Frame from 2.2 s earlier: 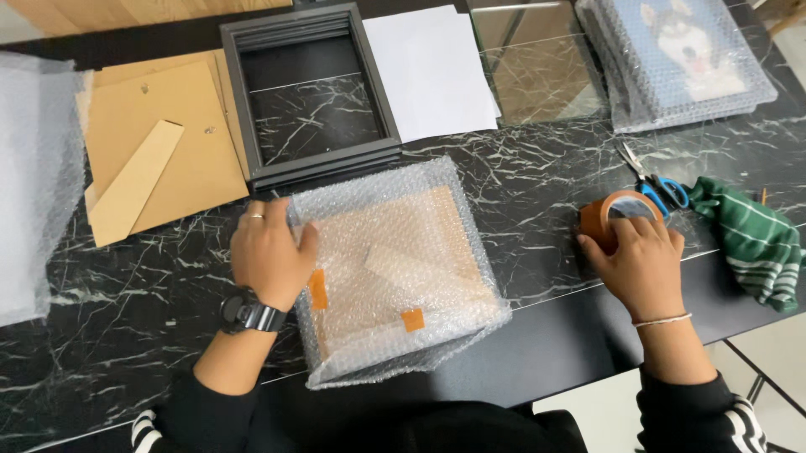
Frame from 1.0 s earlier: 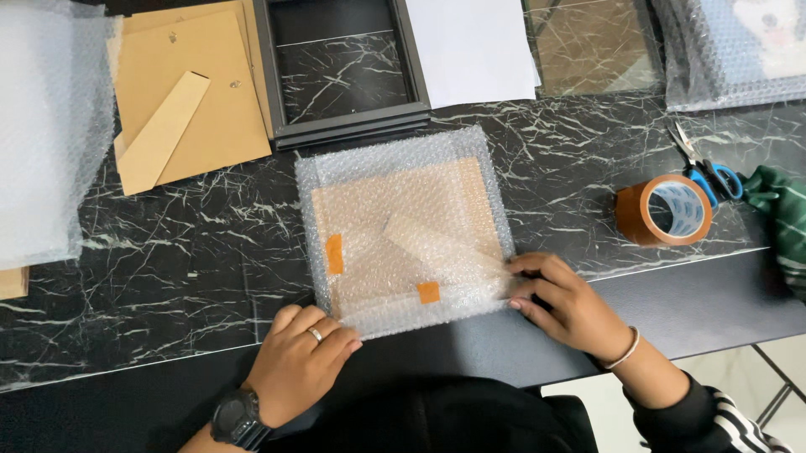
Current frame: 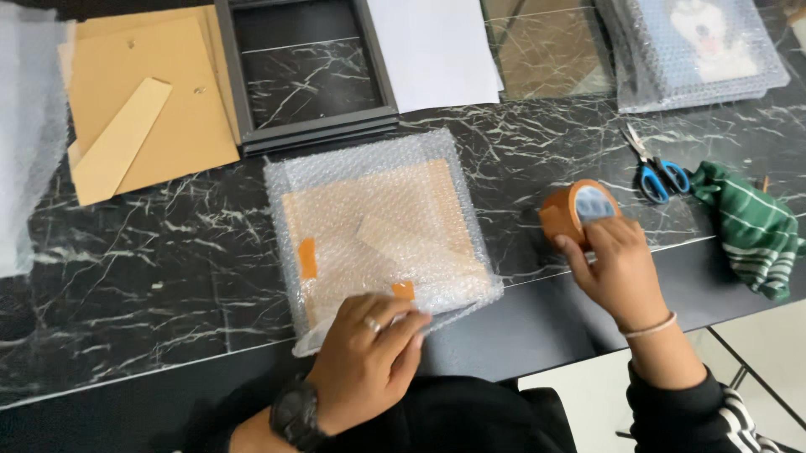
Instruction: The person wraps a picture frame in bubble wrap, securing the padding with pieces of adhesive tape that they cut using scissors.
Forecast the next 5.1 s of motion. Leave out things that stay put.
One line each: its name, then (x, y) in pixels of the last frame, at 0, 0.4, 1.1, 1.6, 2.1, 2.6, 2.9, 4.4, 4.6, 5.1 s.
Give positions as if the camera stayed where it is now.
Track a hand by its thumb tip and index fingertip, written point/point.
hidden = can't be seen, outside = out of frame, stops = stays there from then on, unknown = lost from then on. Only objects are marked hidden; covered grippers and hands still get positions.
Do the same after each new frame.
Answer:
bubble-wrapped picture frame with brown backing: (378, 239) (375, 215) stops
roll of brown packing tape: (581, 215) (518, 269) (507, 266) (527, 261) (573, 261) (584, 256) (612, 244) (596, 238) (596, 239) (608, 233)
blue-handled scissors: (654, 169) (654, 169) (654, 169) (654, 169) (654, 169) (654, 169) (650, 164) (641, 196) (637, 196) (635, 195)
left hand: (418, 334)/(428, 316) (482, 292)/(479, 253) (458, 277)/(452, 284) (478, 266)/(467, 259) (553, 224)/(552, 220) (601, 210)/(587, 200) (611, 258)/(592, 191) (579, 263)/(578, 178) (578, 264)/(576, 179) (586, 257)/(588, 174)
right hand: (560, 242)/(590, 255) (496, 315)/(526, 307) (492, 287)/(524, 292) (500, 279)/(528, 287) (566, 241)/(569, 267) (620, 219)/(590, 246) (668, 179)/(686, 169) (654, 225)/(661, 218) (655, 220)/(659, 214) (648, 218)/(646, 204)

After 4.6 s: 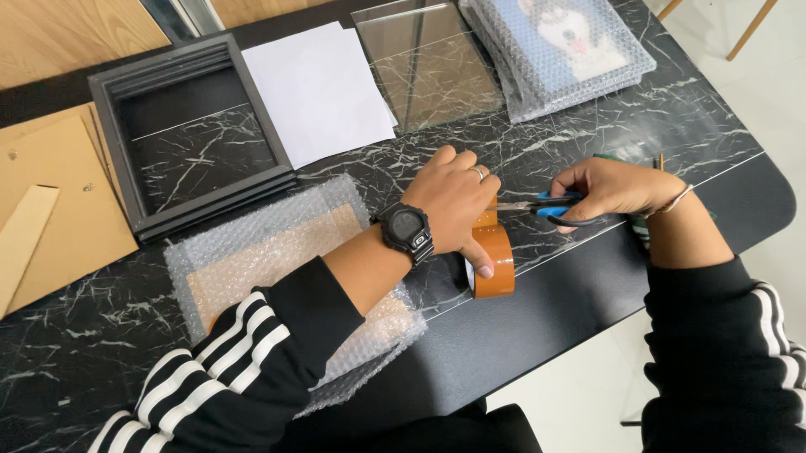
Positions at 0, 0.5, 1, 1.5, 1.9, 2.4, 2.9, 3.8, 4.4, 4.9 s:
bubble-wrapped picture frame with brown backing: (280, 267) (280, 267) (280, 267) (280, 267) (280, 267) (280, 267) (280, 267) (280, 267) (280, 267) (296, 298)
roll of brown packing tape: (490, 263) (493, 260) (502, 258) (503, 257) (504, 257) (498, 245) (505, 220) stops
blue-handled scissors: (539, 205) (536, 204) (541, 206) (536, 207) (547, 195) (541, 177) stops
small piece of brown tape: hidden hidden hidden hidden (504, 175) (482, 151) (423, 172) (325, 346) (298, 343) (351, 344)
left hand: (491, 286)/(471, 204) (492, 280)/(480, 197) (504, 274)/(491, 196) (495, 276)/(483, 197) (510, 266)/(498, 172) (506, 237)/(477, 142) (458, 207)/(420, 162) (307, 381)/(323, 342) (279, 364)/(249, 307) (292, 398)/(284, 408)
right hand: (560, 225)/(562, 218) (552, 225)/(549, 211) (554, 224)/(555, 213) (553, 217)/(553, 221) (555, 214)/(560, 208) (547, 191)/(560, 176) (491, 263)/(509, 226) (334, 365)/(331, 347) (306, 346)/(313, 351) (348, 348)/(359, 356)

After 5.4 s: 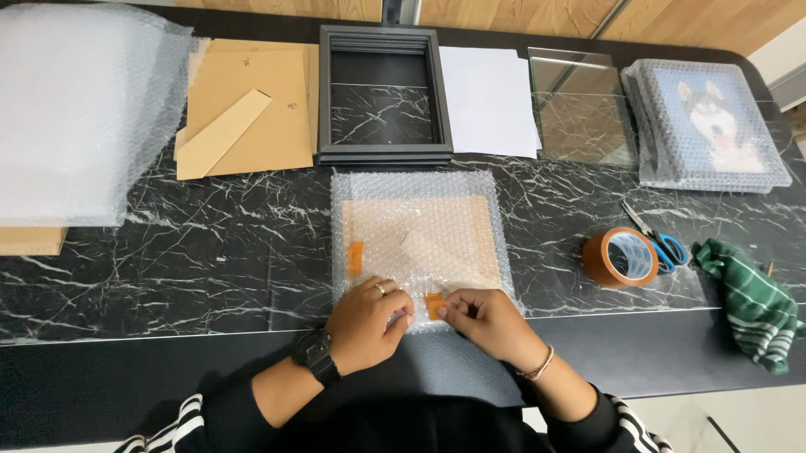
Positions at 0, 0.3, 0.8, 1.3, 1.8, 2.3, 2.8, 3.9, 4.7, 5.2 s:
bubble-wrapped picture frame with brown backing: (422, 252) (422, 251) (422, 252) (421, 251) (422, 248) (424, 248) (424, 254) (467, 299) (398, 302) (395, 291)
small piece of brown tape: (436, 306) (434, 303) (434, 301) (434, 301) (435, 304) (425, 202) stops
left hand: (409, 317)/(407, 318) (409, 316)/(407, 317) (410, 317)/(407, 318) (411, 317)/(411, 312) (414, 316)/(427, 297) (398, 324)/(406, 278) (348, 240)/(338, 203) (387, 336)/(369, 343) (324, 300)/(304, 242) (312, 324)/(310, 277)
right hand: (439, 313)/(445, 324) (435, 313)/(441, 316) (434, 312)/(450, 316) (436, 311)/(450, 301) (441, 322)/(443, 295) (458, 342)/(465, 282) (591, 258)/(624, 250) (526, 293)/(547, 290) (436, 252)/(447, 210) (474, 345)/(524, 289)

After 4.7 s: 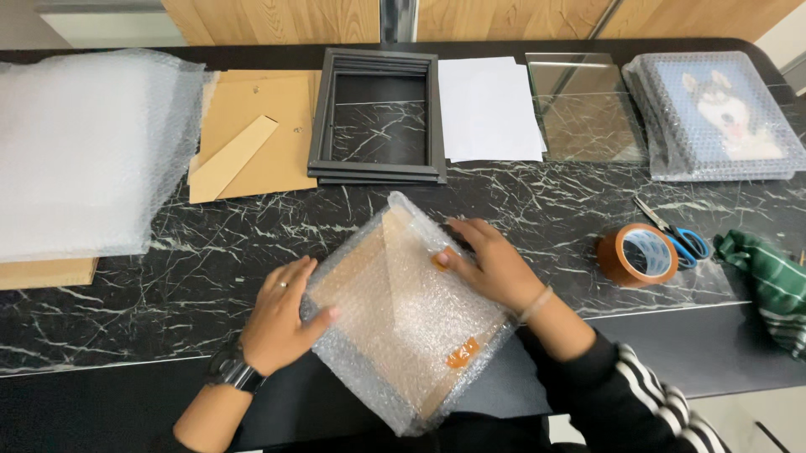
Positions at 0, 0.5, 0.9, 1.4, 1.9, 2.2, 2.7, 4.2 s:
bubble-wrapped picture frame with brown backing: (409, 315) (406, 304) (441, 295) (438, 287) (433, 273) stops
roll of brown packing tape: (637, 255) (637, 255) (637, 255) (637, 255) (638, 250) (586, 265) (548, 304) (606, 284)
left hand: (336, 316)/(315, 261) (327, 341)/(322, 294) (370, 361)/(351, 304) (383, 241)/(376, 212) (424, 347)/(425, 311) (460, 339)/(457, 304) (535, 307)/(535, 262) (612, 217)/(598, 223)
right hand: (443, 263)/(452, 221) (489, 355)/(537, 295) (541, 279)/(534, 256) (512, 282)/(522, 248) (613, 267)/(638, 259) (598, 293)/(598, 289) (569, 356)/(558, 338) (628, 282)/(619, 283)

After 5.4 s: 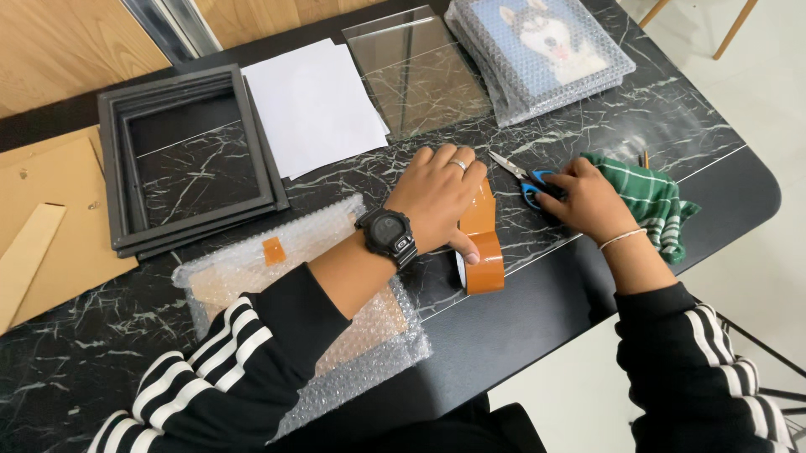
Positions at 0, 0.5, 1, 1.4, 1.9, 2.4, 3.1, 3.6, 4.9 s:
roll of brown packing tape: (480, 262) (478, 263) (481, 266) (481, 266) (482, 266) (482, 266) (481, 264) (481, 264) (484, 231)
blue-handled scissors: (531, 182) (563, 197) (543, 193) (535, 192) (534, 191) (535, 189) (541, 172) (532, 177) (499, 198)
small piece of brown tape: hidden hidden hidden hidden hidden hidden hidden (492, 157) (327, 408)
left hand: (474, 264)/(472, 179) (473, 267)/(466, 188) (478, 269)/(477, 185) (479, 268)/(479, 186) (479, 268)/(478, 185) (481, 268)/(478, 184) (481, 268)/(503, 148) (486, 274)/(487, 152) (321, 418)/(329, 409)
right hand: (537, 197)/(544, 181) (586, 226)/(578, 209) (563, 219)/(563, 207) (556, 215)/(555, 208) (557, 202)/(555, 204) (558, 200)/(557, 203) (548, 190)/(557, 188) (545, 194)/(556, 179) (384, 392)/(380, 360)

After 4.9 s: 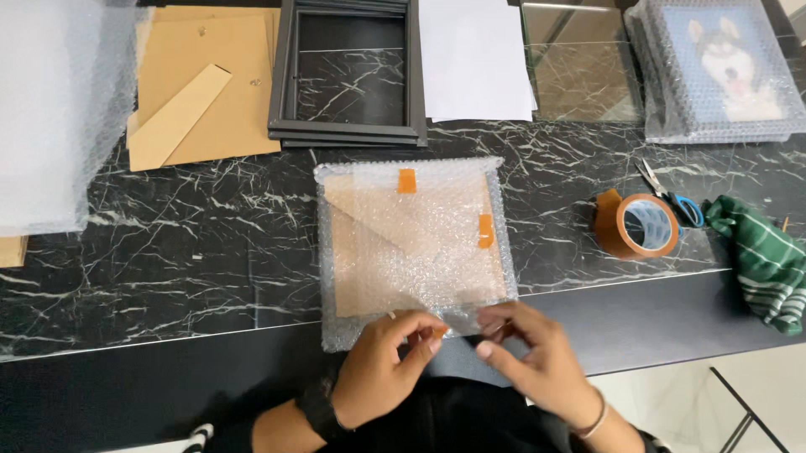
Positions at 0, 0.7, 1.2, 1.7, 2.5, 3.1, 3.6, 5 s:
small piece of brown tape: (446, 332) (437, 334) (496, 296) (494, 311) (478, 349) (497, 271) (499, 303) (429, 295)
left hand: (440, 338)/(445, 335) (431, 344)/(437, 314) (342, 338)/(360, 328) (360, 348)/(373, 326) (416, 328)/(421, 320) (421, 308)/(426, 305) (422, 318)/(419, 314) (419, 307)/(414, 305)
right hand: (487, 339)/(485, 311) (436, 342)/(434, 347) (484, 347)/(498, 298) (500, 329)/(493, 314) (474, 335)/(478, 354) (481, 305)/(492, 267) (503, 324)/(499, 304) (431, 304)/(434, 301)

